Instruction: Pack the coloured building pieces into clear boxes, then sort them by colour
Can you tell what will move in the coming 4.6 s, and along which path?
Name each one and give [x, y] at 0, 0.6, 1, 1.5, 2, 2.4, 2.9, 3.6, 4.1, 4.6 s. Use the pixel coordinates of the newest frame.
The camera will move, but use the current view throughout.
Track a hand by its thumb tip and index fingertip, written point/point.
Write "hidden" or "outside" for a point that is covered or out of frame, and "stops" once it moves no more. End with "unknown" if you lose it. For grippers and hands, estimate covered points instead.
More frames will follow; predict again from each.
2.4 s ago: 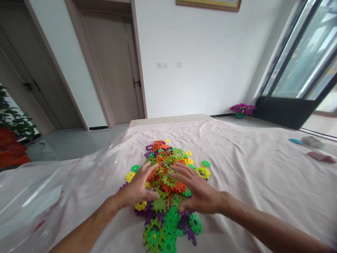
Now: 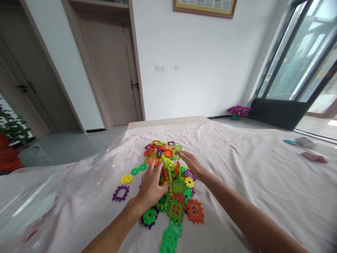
left hand: [168, 183]/[163, 162] [165, 183]/[167, 172] [172, 164]/[164, 159] [172, 166]/[168, 159] [146, 162]/[147, 157] [157, 166]/[157, 157] [180, 224]/[190, 195] [164, 144]/[158, 140] [166, 167]/[173, 159] [151, 170]/[150, 163]
right hand: [181, 153]/[176, 153] [186, 164]/[181, 163] [189, 160]/[185, 162] [189, 160]/[186, 164] [186, 167]/[183, 161] [178, 171]/[176, 160] [191, 156]/[185, 156] [191, 158]/[188, 155] [192, 157]/[189, 154] [184, 164]/[181, 156]

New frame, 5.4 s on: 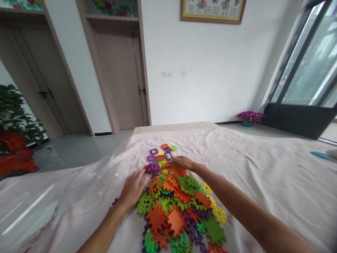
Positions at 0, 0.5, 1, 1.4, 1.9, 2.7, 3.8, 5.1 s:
pile of coloured building pieces: [174, 200] [170, 197] [172, 199] [173, 206] [172, 210] [177, 205] [176, 211] [165, 198]
left hand: [146, 179]/[145, 171] [150, 178]/[151, 169] [155, 159]/[154, 157] [150, 170]/[154, 165] [152, 191]/[151, 181] outside/[170, 212] [158, 174]/[157, 164] [202, 237]/[203, 210]
right hand: [173, 155]/[171, 162] [161, 150]/[160, 148] [181, 153]/[179, 153] [190, 180]/[180, 165] [198, 218]/[191, 179] [195, 185]/[192, 172] [177, 165]/[166, 168] [185, 173]/[180, 170]

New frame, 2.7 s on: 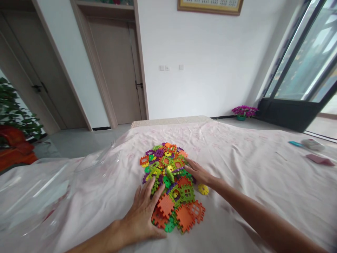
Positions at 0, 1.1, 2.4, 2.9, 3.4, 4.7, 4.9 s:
pile of coloured building pieces: [170, 183] [168, 185] [159, 178] stops
left hand: [163, 238]/[163, 186] [153, 159]/[153, 152] [187, 202]/[189, 184] [155, 157]/[156, 153] [148, 160]/[149, 157] stops
right hand: [184, 167]/[183, 158] [169, 151]/[161, 154] [177, 158]/[173, 156] [183, 155]/[182, 152] [178, 154]/[175, 151] [188, 159]/[183, 156] [188, 158]/[184, 154]

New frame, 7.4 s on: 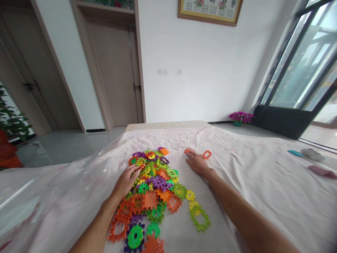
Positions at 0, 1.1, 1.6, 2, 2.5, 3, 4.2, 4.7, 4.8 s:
orange square piece: [164, 151] [164, 151] [165, 152] [192, 153] stops
lime green square piece: hidden hidden hidden hidden [172, 172] [172, 169] [213, 161] stops
right hand: [188, 159]/[187, 154] [177, 153]/[171, 147] [167, 156]/[166, 149] [191, 156]/[193, 149] [177, 174]/[173, 165] [175, 173]/[172, 166] [216, 164]/[213, 162] [196, 163]/[195, 158] [195, 163]/[193, 157]

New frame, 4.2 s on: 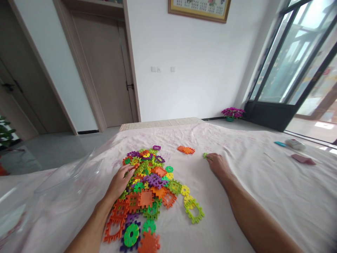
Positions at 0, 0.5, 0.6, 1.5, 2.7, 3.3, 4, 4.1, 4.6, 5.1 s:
lime green square piece: [175, 187] [175, 187] [175, 187] [177, 173] [207, 154] stops
orange square piece: [160, 171] [160, 171] [160, 171] [160, 171] [160, 171] [175, 160] [185, 151] stops
yellow gear piece: hidden hidden hidden hidden hidden [175, 172] [175, 172] [175, 172] [181, 168] [187, 166]
right hand: [209, 159]/[206, 157] [190, 159]/[188, 154] [189, 159]/[187, 153] [178, 172]/[181, 170] [173, 172]/[168, 165] [180, 158]/[177, 159] [182, 162]/[180, 158] [177, 170]/[175, 162] [181, 166]/[181, 167] [186, 170]/[185, 170]

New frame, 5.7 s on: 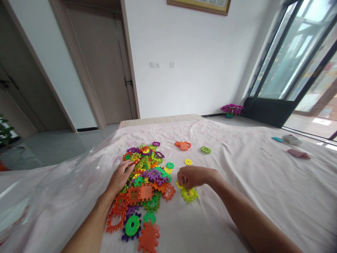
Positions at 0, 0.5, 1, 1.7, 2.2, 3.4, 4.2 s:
lime green open frame piece: [189, 192] [201, 153] [205, 151] stops
right hand: [189, 188]/[181, 187] [203, 154]/[201, 150] [207, 153]/[206, 150] [213, 150]/[213, 148] [206, 155]/[206, 152] [187, 164]/[186, 159] [182, 191]/[178, 181]

